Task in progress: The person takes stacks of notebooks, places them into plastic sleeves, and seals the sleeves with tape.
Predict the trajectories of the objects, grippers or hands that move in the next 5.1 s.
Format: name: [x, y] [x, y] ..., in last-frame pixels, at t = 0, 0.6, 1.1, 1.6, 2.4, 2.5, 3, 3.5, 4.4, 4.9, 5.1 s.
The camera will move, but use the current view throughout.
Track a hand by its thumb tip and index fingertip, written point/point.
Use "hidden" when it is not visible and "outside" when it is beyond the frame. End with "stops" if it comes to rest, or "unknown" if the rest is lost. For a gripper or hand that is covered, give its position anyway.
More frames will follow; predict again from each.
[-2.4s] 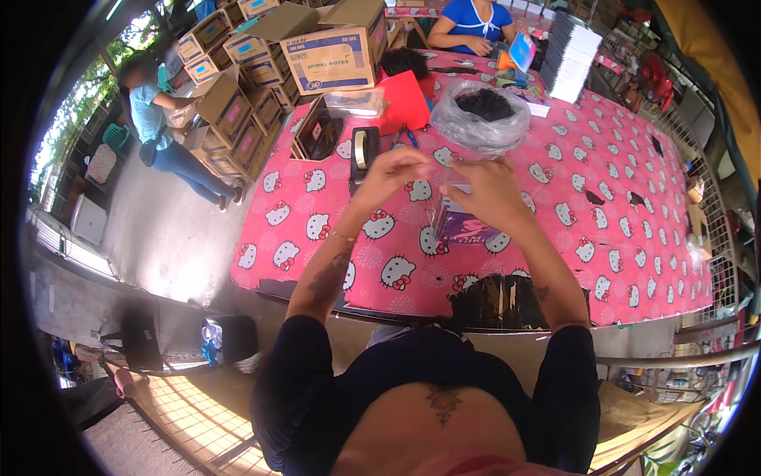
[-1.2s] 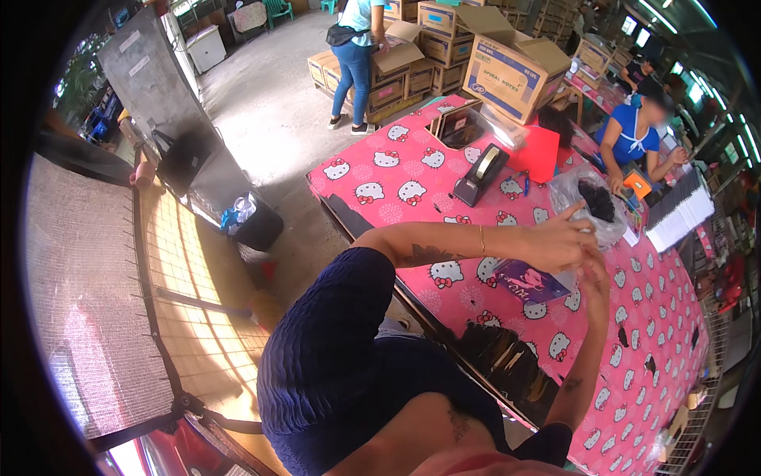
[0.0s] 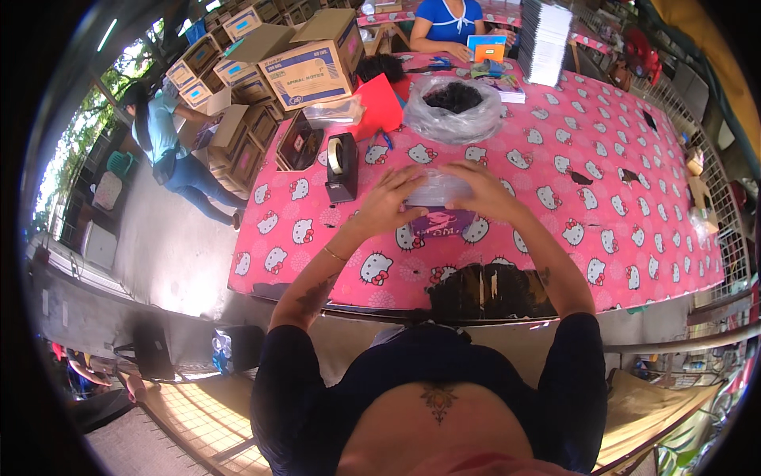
purple notebook stack in clear plastic sleeve: [441, 211] [442, 210] [440, 207] [439, 208] [439, 208] [439, 207] [457, 203] [441, 219] [414, 222] [420, 218] [436, 219]
left hand: [425, 213]/[427, 179] [435, 183]/[426, 159] [388, 168]/[381, 160] [333, 195]/[335, 198] [435, 188]/[437, 190] [435, 182]/[436, 186] [443, 212]/[435, 180] [405, 180]/[407, 165] [339, 183]/[340, 180] [389, 171]/[396, 168] [411, 174]/[417, 169]
right hand: [450, 208]/[444, 172] [454, 191]/[451, 168] [450, 182]/[447, 168] [454, 177]/[450, 169] [451, 179]/[454, 160] [453, 176]/[459, 155] [457, 224]/[428, 213] [477, 188]/[474, 176] [397, 201]/[407, 180] [449, 206]/[463, 178] [464, 232]/[471, 203]

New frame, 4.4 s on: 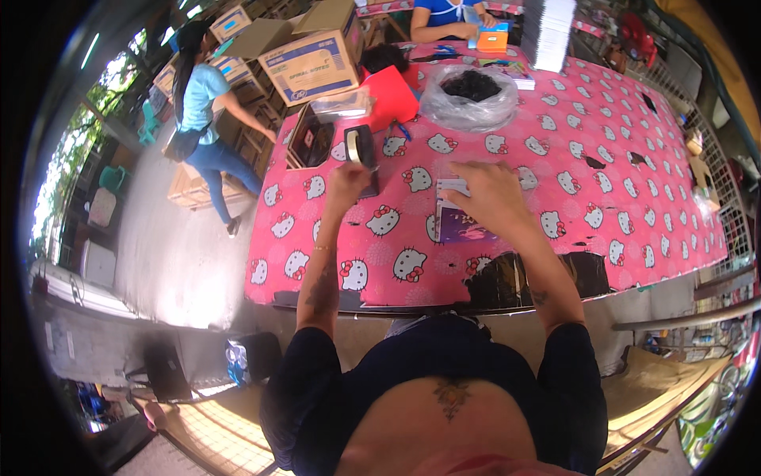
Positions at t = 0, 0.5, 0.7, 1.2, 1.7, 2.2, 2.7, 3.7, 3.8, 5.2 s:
purple notebook stack in clear plastic sleeve: [466, 214] [473, 210] [479, 209] [470, 214] [477, 210] [470, 214] [474, 208] [475, 213] [477, 212] [211, 318]
left hand: [367, 175]/[367, 172] [436, 161]/[441, 158] [457, 164]/[463, 159] [488, 182]/[491, 140] [466, 166]/[472, 154] [464, 213]/[469, 195] [480, 176]/[478, 173] [429, 150]/[427, 144] [446, 155]/[442, 149] [212, 329]/[195, 322]
right hand: [447, 192]/[454, 171] [502, 197]/[515, 168] [509, 222]/[515, 193] [492, 211]/[489, 184] [485, 169]/[486, 139] [490, 215]/[490, 199] [489, 183]/[485, 167] [491, 183]/[488, 170] [492, 183]/[489, 170] [261, 251]/[263, 232]

